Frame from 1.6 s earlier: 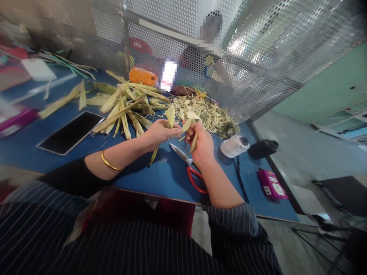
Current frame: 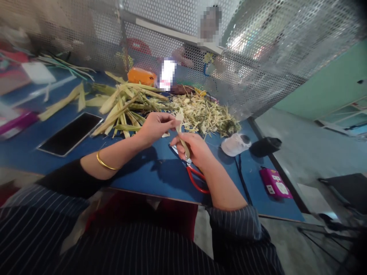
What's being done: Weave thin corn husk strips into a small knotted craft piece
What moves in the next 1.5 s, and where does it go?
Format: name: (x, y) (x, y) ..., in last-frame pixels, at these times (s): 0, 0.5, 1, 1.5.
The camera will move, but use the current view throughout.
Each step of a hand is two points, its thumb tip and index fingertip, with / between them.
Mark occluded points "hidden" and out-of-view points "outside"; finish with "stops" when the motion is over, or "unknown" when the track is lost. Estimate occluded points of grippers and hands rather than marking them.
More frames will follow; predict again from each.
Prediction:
pale tapered corn husk strip: (179, 125) (178, 124) (174, 124) (170, 122)
left hand: (183, 123)/(179, 126) (178, 122)/(173, 127) (178, 124)/(175, 128) (175, 120)/(172, 123)
right hand: (179, 132)/(173, 143) (180, 131)/(179, 139) (177, 135)/(179, 127) (182, 134)/(177, 134)

